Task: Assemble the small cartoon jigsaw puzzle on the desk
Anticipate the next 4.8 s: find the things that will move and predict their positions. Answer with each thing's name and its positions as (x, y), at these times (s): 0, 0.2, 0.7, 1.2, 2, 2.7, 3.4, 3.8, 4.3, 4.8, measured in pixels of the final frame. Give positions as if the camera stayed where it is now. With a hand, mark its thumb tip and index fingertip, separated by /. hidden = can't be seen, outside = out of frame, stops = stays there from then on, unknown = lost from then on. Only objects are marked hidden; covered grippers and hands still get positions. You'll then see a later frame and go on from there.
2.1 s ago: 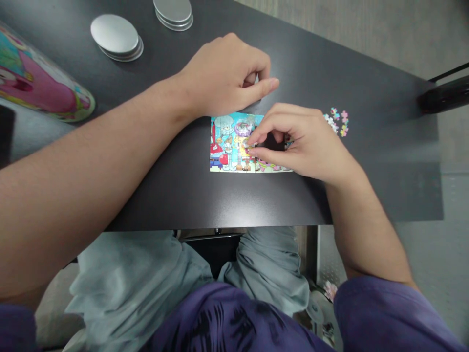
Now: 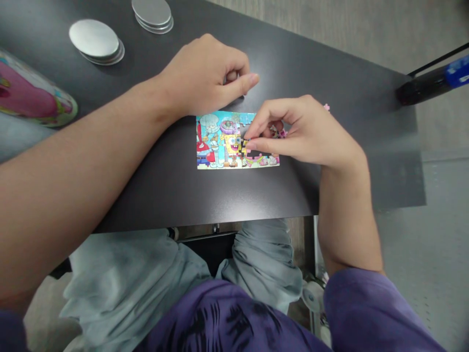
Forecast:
yellow and pink puzzle piece: (330, 155) (330, 155) (330, 155) (330, 155) (330, 155) (330, 155) (328, 155) (312, 160) (312, 162) (295, 159)
right hand: (238, 151)/(250, 144) (237, 154)/(246, 148) (235, 149)/(250, 139) (234, 141)/(246, 135) (233, 145)/(246, 136) (334, 46)/(340, 70) (325, 159)/(328, 161) (315, 161)/(315, 160) (309, 165)/(311, 163) (293, 156)/(300, 159)

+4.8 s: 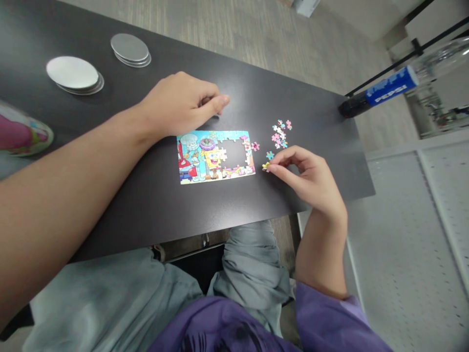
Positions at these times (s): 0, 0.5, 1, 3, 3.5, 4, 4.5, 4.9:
yellow and pink puzzle piece: (266, 167) (218, 161) (220, 161) stops
right hand: (264, 165)/(271, 167) (222, 162)/(226, 163) (221, 162)/(223, 163) (275, 150)/(281, 143) (271, 154)/(276, 144) (268, 136)/(273, 132) (286, 124)/(288, 122) (290, 123)/(292, 121)

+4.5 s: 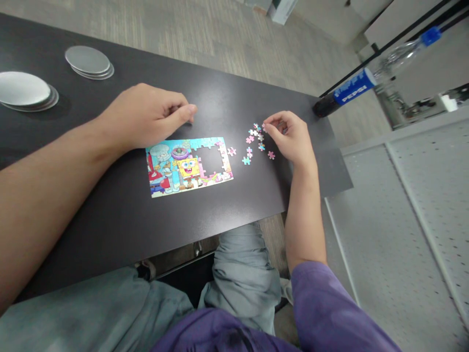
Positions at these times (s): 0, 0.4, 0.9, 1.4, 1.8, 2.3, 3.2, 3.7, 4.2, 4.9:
teal patterned puzzle piece: (262, 147) (262, 147) (262, 147) (262, 147) (260, 147) (259, 146) (260, 149) (238, 145) (193, 149) (196, 152)
right hand: (262, 127)/(264, 125) (266, 126)/(268, 124) (257, 132)/(260, 131) (257, 134)/(260, 131) (256, 152)/(263, 147) (255, 152)/(262, 148) (256, 154)/(264, 150) (232, 146)/(243, 143) (187, 154)/(196, 148) (192, 153)/(199, 148)

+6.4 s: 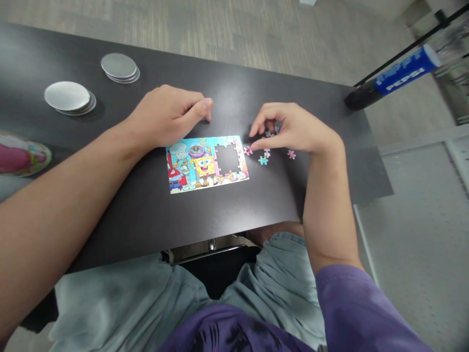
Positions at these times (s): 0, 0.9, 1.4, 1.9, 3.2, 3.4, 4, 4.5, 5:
pink and blue puzzle piece: (267, 153) hidden hidden hidden (268, 149) (241, 144) (216, 148) stops
pink puzzle piece: (248, 150) (220, 162) stops
right hand: (245, 151)/(253, 139) (213, 167)/(218, 155) (212, 165)/(218, 153) (210, 169)/(219, 152) (264, 156)/(266, 151) (234, 145)/(242, 142) (212, 149)/(214, 149) (206, 147)/(212, 139) (207, 143)/(214, 135)

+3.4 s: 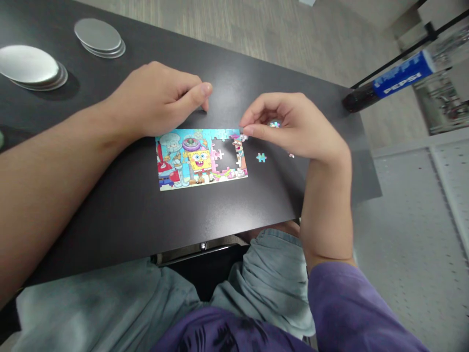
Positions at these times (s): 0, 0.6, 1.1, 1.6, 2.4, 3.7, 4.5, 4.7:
pink and blue puzzle piece: (241, 137) (213, 141) stops
turquoise puzzle piece: (261, 157) (261, 157) (261, 157) (261, 157) (261, 157) (230, 150) (223, 142) (224, 137)
left hand: (213, 91)/(204, 111) (211, 91)/(206, 114) (212, 90)/(206, 113) (213, 92)/(207, 113) (215, 128)/(209, 117) (210, 118)/(207, 116) (212, 117)/(208, 117) (213, 116)/(208, 115)
right hand: (234, 138)/(242, 135) (208, 142)/(210, 142) (202, 140)/(208, 131) (204, 135)/(211, 127) (260, 149)/(272, 137) (220, 158)/(232, 143) (214, 147)/(225, 139) (214, 139)/(221, 135)

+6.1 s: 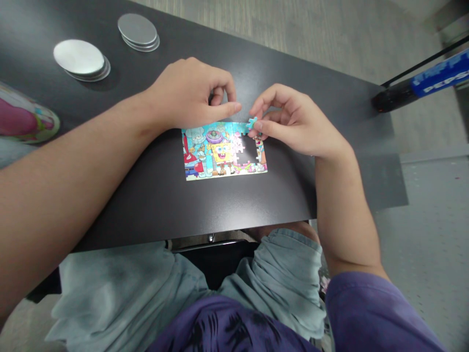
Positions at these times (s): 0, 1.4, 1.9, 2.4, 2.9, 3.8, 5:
turquoise puzzle piece: (252, 123) (244, 135) stops
left hand: (235, 107)/(232, 109) (237, 107)/(231, 106) (234, 106)/(229, 106) (232, 107)/(230, 106) (235, 108)/(229, 107) (235, 109)/(220, 109) (235, 107)/(222, 110)
right hand: (243, 135)/(253, 119) (233, 144)/(249, 135) (234, 144)/(247, 135) (236, 142)/(246, 138) (240, 124)/(257, 122) (298, 117)/(308, 114) (296, 129)/(299, 123)

